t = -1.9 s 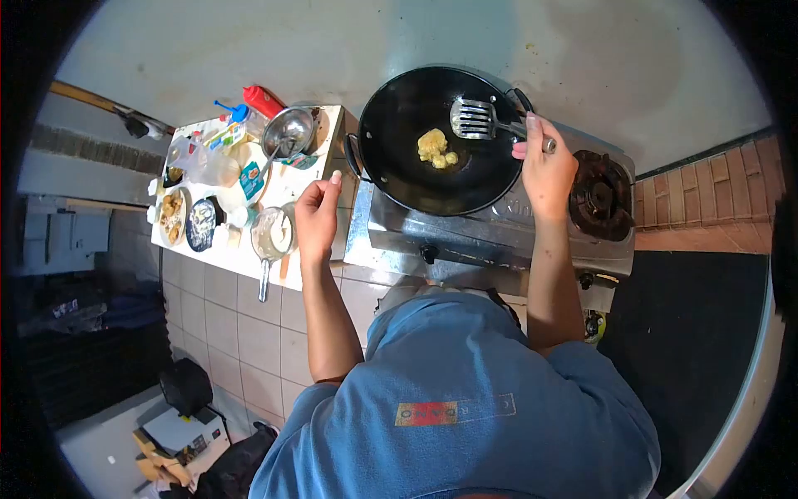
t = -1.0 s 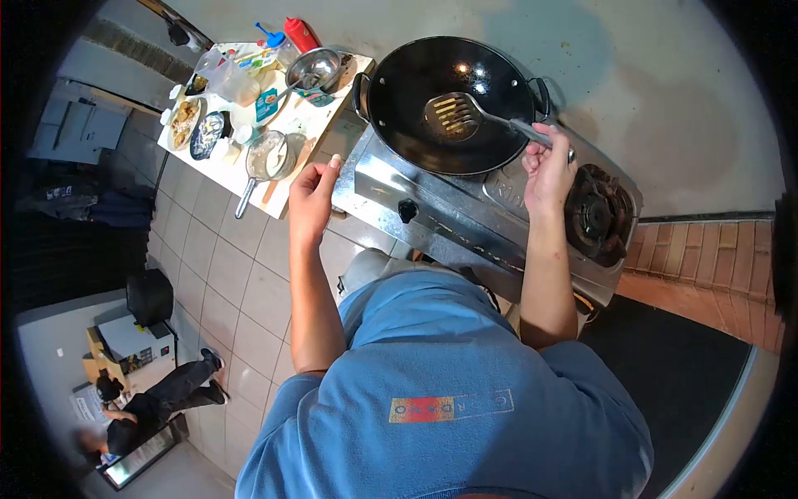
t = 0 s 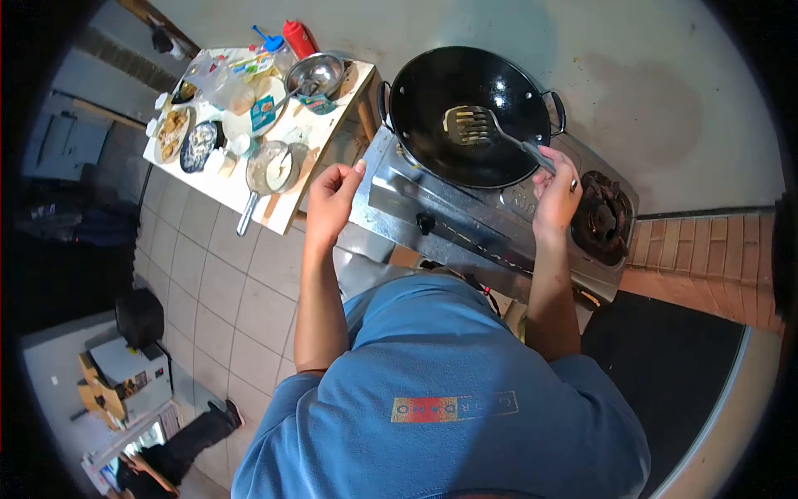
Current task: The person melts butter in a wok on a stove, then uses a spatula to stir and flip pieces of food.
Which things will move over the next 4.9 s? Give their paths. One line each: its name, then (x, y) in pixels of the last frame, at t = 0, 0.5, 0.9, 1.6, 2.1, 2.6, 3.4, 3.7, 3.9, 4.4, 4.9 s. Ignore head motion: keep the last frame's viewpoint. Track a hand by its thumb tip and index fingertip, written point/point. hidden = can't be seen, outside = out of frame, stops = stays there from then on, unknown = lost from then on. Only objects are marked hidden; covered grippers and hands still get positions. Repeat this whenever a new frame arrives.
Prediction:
slotted metal spatula: (500, 132) (464, 125) (464, 151) (475, 133) (515, 107) (519, 90) (498, 102) (503, 97) (532, 103) (524, 105) (500, 103)
large battered food piece: (459, 120) (459, 120) (459, 120) (459, 120) (459, 120) (459, 120) (438, 109) (459, 117) (471, 114) (471, 114) (477, 107)
small round food piece: (472, 140) (472, 140) (472, 140) (472, 140) (472, 140) (472, 140) (475, 129) (484, 122) (477, 109) stops
small round food piece: (462, 137) (462, 137) (462, 137) (462, 137) (462, 137) (462, 137) (461, 129) (476, 127) (478, 119) stops
left hand: (361, 164)/(359, 180) (308, 137)/(303, 152) (321, 131)/(313, 145) (350, 113)/(339, 127) (324, 89)/(324, 109) (360, 99)/(359, 117) (359, 115)/(358, 133) (363, 108)/(362, 126) (372, 109)/(370, 126) (377, 102)/(376, 119) (369, 107)/(367, 125)
right hand: (560, 154)/(543, 146) (514, 169)/(498, 155) (484, 213)/(479, 196) (490, 174)/(490, 167) (535, 78)/(540, 100) (544, 60)/(545, 80) (552, 66)/(537, 84) (561, 70)/(544, 84) (577, 81)/(565, 92) (563, 91)/(556, 102) (523, 113)/(522, 114)

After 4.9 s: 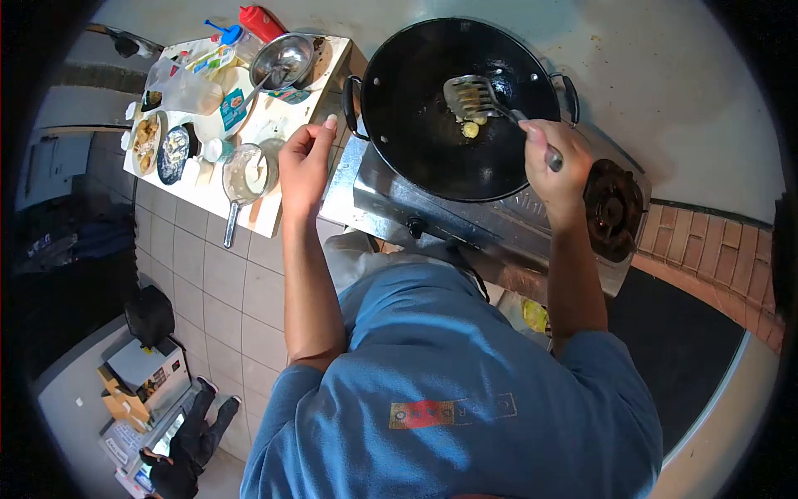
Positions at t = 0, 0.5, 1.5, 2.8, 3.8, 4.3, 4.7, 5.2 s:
slotted metal spatula: (497, 107) (501, 90) (507, 137) (520, 122) (515, 133) (507, 137) (516, 132) (516, 136)
large battered food piece: (469, 101) (445, 111) stops
left hand: (331, 119)/(334, 138) (332, 123)/(334, 143) (309, 80)/(304, 106) (329, 92)/(328, 108) (338, 92)/(342, 98) stops
right hand: (527, 122)/(526, 122) (530, 96)/(532, 97) (544, 118)/(542, 135) (564, 73)/(562, 94) (558, 73)/(557, 96) (564, 77)/(554, 95) (571, 79)/(563, 102) (571, 82)/(564, 104)

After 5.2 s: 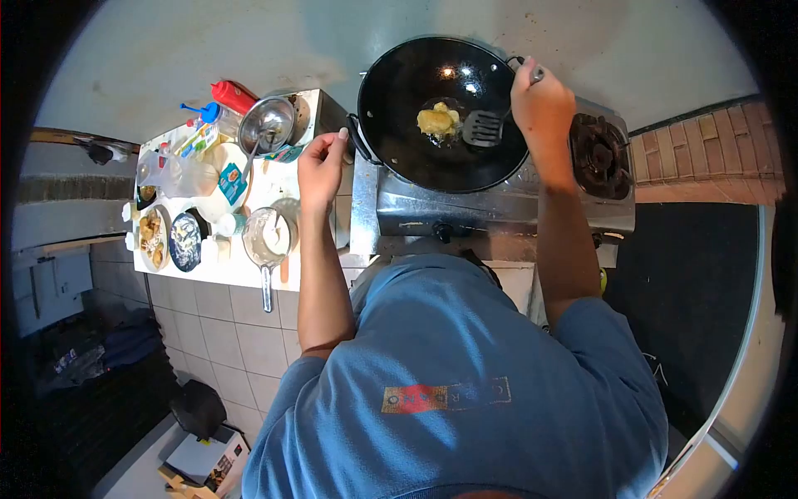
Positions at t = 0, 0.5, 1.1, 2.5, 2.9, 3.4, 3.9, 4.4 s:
slotted metal spatula: (503, 119) (506, 116) (505, 130) (516, 114) (518, 117) (507, 91) (466, 88) (458, 86)
small round food piece: (440, 107) (440, 107) (440, 107) (440, 107) (440, 107) (440, 107) (418, 111) (419, 123)
small round food piece: (453, 116) (453, 116) (453, 116) (453, 116) (453, 116) (453, 116) (433, 107) (421, 107)
left hand: (344, 130)/(347, 138) (343, 134)/(346, 142) (345, 132)/(349, 143) (344, 142)/(342, 157) (363, 184)/(361, 198) (343, 175)/(351, 188) (326, 149)/(334, 162) (316, 144)/(324, 156)
right hand: (527, 58)/(528, 78) (535, 59)/(536, 81) (542, 84)/(540, 95) (556, 97)/(545, 106) (551, 81)/(543, 100) (534, 59)/(528, 77) (504, 43)/(495, 63) (491, 42)/(490, 59)

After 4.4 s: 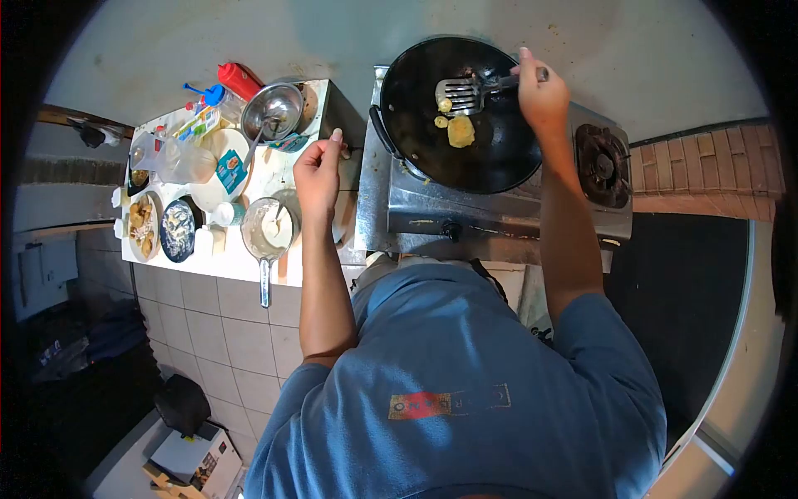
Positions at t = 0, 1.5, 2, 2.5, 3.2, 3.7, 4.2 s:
slotted metal spatula: (486, 89) (501, 122) (524, 120) (537, 112) (507, 118) (505, 105) (542, 115)
large battered food piece: (460, 131) (470, 115) (476, 115) (461, 119) (456, 119) (434, 112) (456, 118)
small round food piece: (441, 121) (447, 130) (461, 126) (449, 136) (442, 134) (451, 128) (471, 135)
small round food piece: (445, 105) (462, 145) (470, 135) (469, 142) (457, 140) (467, 131) (481, 126)
left hand: (340, 132)/(345, 146) (355, 116)/(360, 132) (353, 129)/(356, 143) (347, 137)/(353, 150) (348, 133)/(355, 148) (342, 126)/(349, 142) (342, 119)/(347, 135)
right hand: (524, 50)/(519, 66) (551, 124)/(542, 131) (558, 134)/(554, 139) (569, 96)/(563, 106) (545, 64)/(540, 82) (564, 60)/(551, 78) (577, 90)/(571, 108)

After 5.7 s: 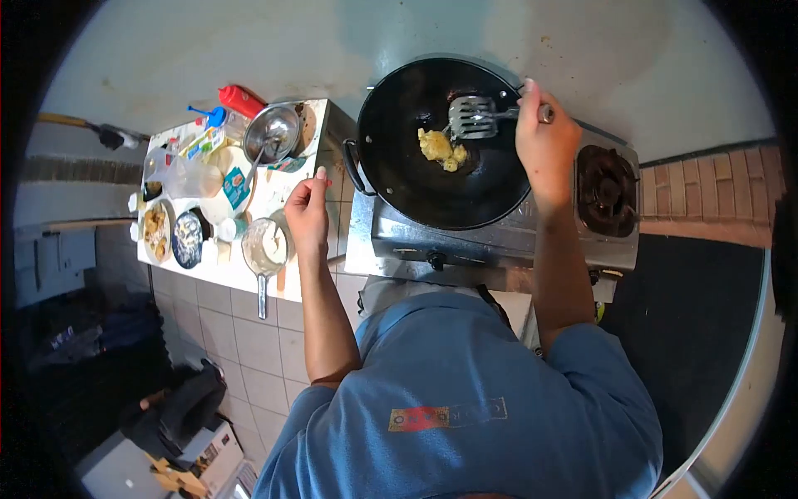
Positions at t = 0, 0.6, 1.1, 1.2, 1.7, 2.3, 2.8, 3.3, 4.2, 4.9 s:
slotted metal spatula: (497, 116) (499, 122) (502, 129) (499, 116) (489, 118) (488, 112) (493, 147) (503, 138) (499, 135) (507, 123)
left hand: (321, 171)/(329, 184) (318, 194)/(328, 205) (322, 191)/(332, 206) (321, 193)/(332, 207) (328, 188)/(336, 204) (326, 167)/(333, 184) (319, 159)/(326, 174) (323, 155)/(329, 169) (329, 165)/(337, 178) (330, 196)/(339, 208)
right hand: (527, 82)/(527, 104) (528, 80)/(532, 104) (519, 84)/(526, 104) (521, 77)/(527, 98) (505, 76)/(516, 96) (520, 83)/(522, 102) (527, 99)/(533, 122) (536, 102)/(538, 123) (524, 119)/(531, 118) (538, 107)/(535, 116)

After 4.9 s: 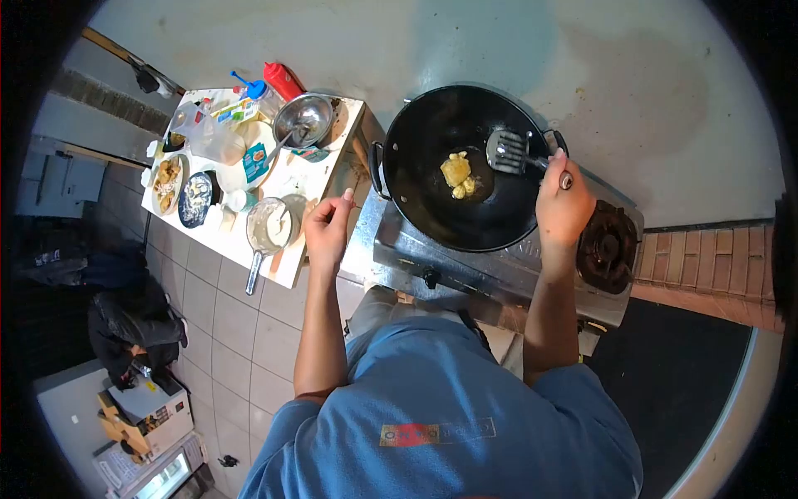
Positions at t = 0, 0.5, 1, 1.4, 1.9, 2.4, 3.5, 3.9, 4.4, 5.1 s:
slotted metal spatula: (527, 160) (519, 167) (518, 156) (518, 163) (515, 169) (492, 169) (499, 154) (492, 153) (505, 160) (503, 147)
left hand: (349, 190)/(354, 203) (349, 194)/(355, 208) (347, 172)/(351, 188) (341, 157)/(344, 174) (350, 146)/(353, 161) (353, 142)/(355, 158) (345, 146)/(349, 161) stops
right hand: (559, 151)/(555, 159) (558, 142)/(552, 157) (569, 132)/(559, 148) (558, 132)/(554, 152) (557, 136)/(553, 160) (551, 135)/(540, 150) (545, 131)/(539, 150) (535, 131)/(529, 150) (553, 132)/(548, 157) (552, 117)/(550, 140)

